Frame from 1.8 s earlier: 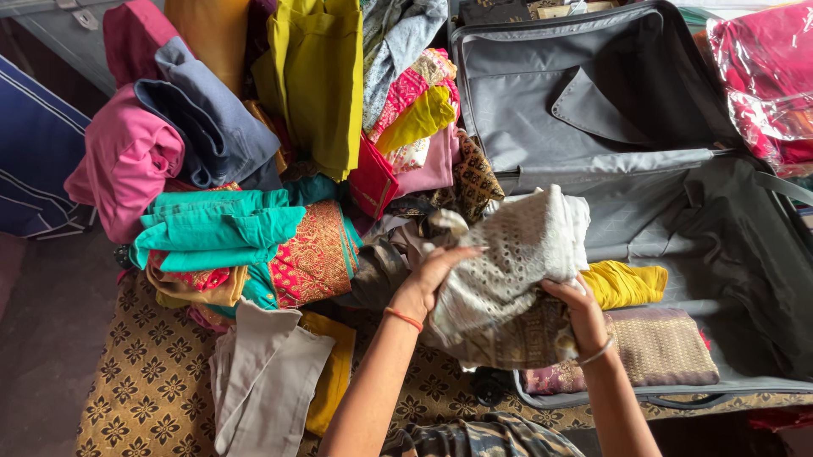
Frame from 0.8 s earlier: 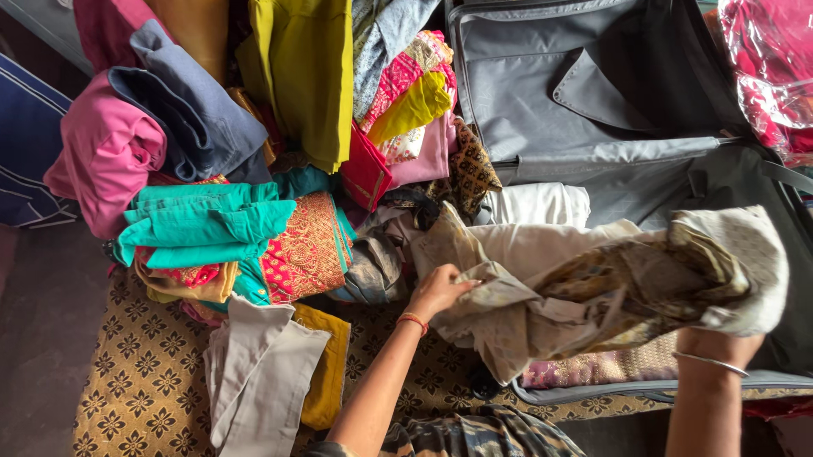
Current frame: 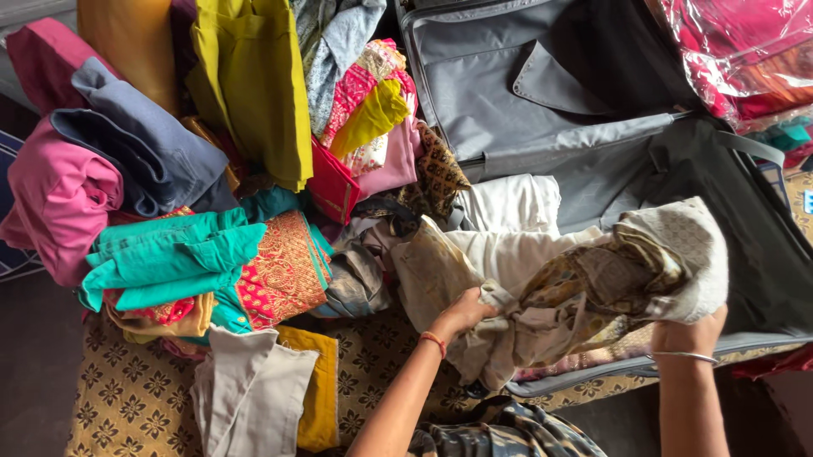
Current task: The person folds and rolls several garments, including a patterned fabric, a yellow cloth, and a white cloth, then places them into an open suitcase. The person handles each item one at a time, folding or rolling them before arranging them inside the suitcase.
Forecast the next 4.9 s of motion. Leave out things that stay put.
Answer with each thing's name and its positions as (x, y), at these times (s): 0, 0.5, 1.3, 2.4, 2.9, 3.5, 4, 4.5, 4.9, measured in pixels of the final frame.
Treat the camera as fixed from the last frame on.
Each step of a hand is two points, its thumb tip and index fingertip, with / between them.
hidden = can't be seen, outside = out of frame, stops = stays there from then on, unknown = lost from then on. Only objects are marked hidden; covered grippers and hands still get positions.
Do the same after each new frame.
white garment with gold patterned and lace trim: (559, 289) (602, 283) (554, 282) (558, 287) (541, 292) (538, 291) (561, 291) (563, 287) (586, 285)
left hand: (498, 309)/(488, 297) (589, 269)/(575, 254) (542, 278)/(536, 290) (557, 280)/(565, 277) (439, 281)/(431, 292) (427, 285)/(430, 300) (428, 282)/(435, 288) (463, 245)/(455, 245) (500, 246)/(488, 253)
right hand: (690, 267)/(688, 251) (753, 242)/(743, 238) (569, 326)/(543, 310) (599, 302)/(590, 281) (612, 260)/(657, 226) (635, 262)/(631, 259) (602, 270)/(629, 236) (587, 272)/(589, 266) (517, 258)/(510, 254)

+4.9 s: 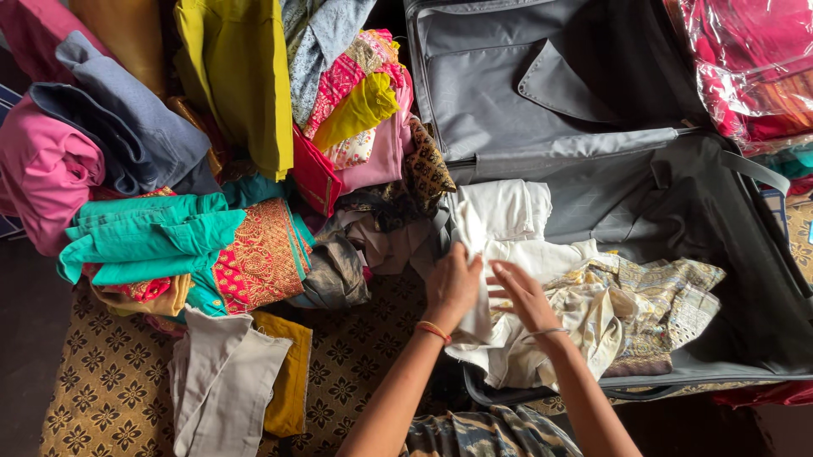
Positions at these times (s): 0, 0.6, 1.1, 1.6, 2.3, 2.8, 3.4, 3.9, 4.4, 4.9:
white garment with gold patterned and lace trim: (565, 305) (565, 306) (569, 310) (577, 269) (564, 277) (711, 110) (548, 264) (545, 257) (542, 259) (541, 273)
left hand: (481, 255)/(468, 261) (490, 259)/(477, 243) (529, 282)/(520, 268) (566, 168)/(555, 170) (525, 340)/(521, 304) (612, 123)/(612, 93) (519, 308)/(512, 289) (515, 284)/(505, 280) (512, 285)/(504, 283) (501, 287)/(497, 286)
right hand: (496, 270)/(493, 264) (516, 295)/(514, 293) (533, 303)/(527, 296) (597, 236)/(623, 229) (615, 331)/(608, 306) (691, 163)/(696, 142) (597, 328)/(595, 320) (527, 370)/(538, 278) (519, 373)/(536, 292) (529, 340)/(541, 324)

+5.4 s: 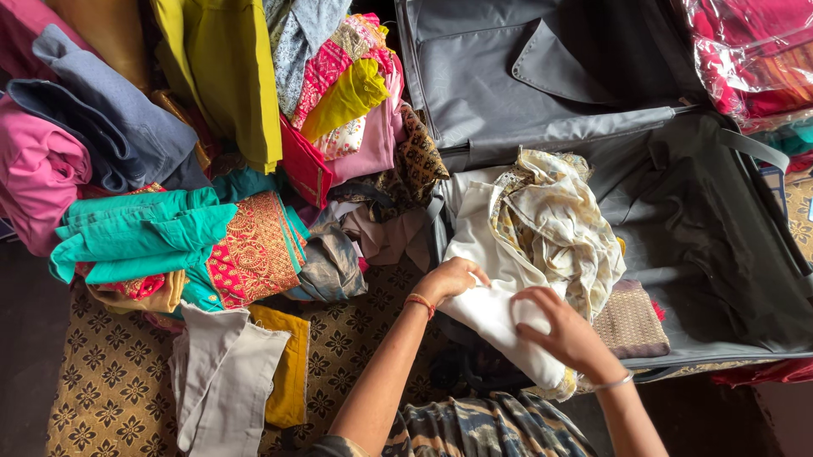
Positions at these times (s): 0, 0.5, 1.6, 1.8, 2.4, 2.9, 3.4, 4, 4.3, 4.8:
white garment with gold patterned and lace trim: (533, 264) (534, 247) (576, 241) (575, 243) (593, 238) (597, 249) (590, 269) (561, 265) (553, 269) (548, 272)
left hand: (470, 286)/(487, 283) (489, 301)/(482, 267) (514, 199)/(512, 183) (487, 182)/(494, 196) (538, 209)/(533, 124) (515, 220)/(542, 163) (531, 241)/(531, 210) (491, 218)/(479, 203) (489, 229)/(501, 225) (480, 284)/(487, 239)
right hand: (514, 331)/(514, 300) (546, 323)/(547, 306) (619, 276)/(645, 234) (645, 253)/(675, 212) (700, 223)/(701, 200) (640, 305)/(674, 230) (659, 290)/(660, 276) (626, 289)/(656, 261) (615, 278)/(621, 256) (587, 336)/(599, 271)

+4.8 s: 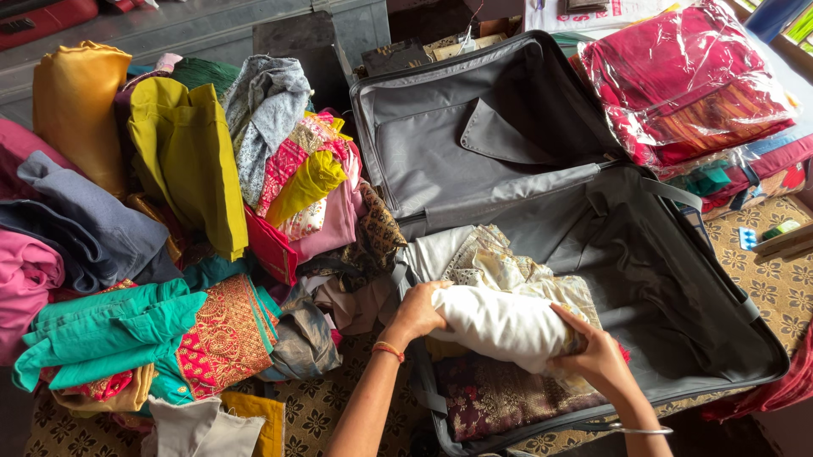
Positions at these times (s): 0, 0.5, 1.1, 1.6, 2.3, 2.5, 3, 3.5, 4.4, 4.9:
white garment with gold patterned and lace trim: (508, 311) (509, 303) (511, 315) (519, 300) (514, 292) (513, 290) (508, 282) (506, 275) (515, 266) (512, 308)
left hand: (449, 329)/(451, 285) (448, 303)/(441, 277) (452, 276)/(451, 268) (460, 270)/(453, 218) (462, 304)/(468, 245) (464, 288)/(457, 225) (446, 262)/(442, 224) (454, 258)/(449, 226) (462, 264)/(445, 226) (458, 270)/(442, 239)
right hand: (549, 368)/(552, 305) (565, 333)/(574, 300) (573, 299)/(580, 285) (591, 275)/(603, 242) (568, 311)/(573, 264) (566, 305)/(580, 256) (571, 313)/(583, 252) (564, 287)/(607, 253) (564, 279)/(594, 244) (571, 287)/(577, 261)

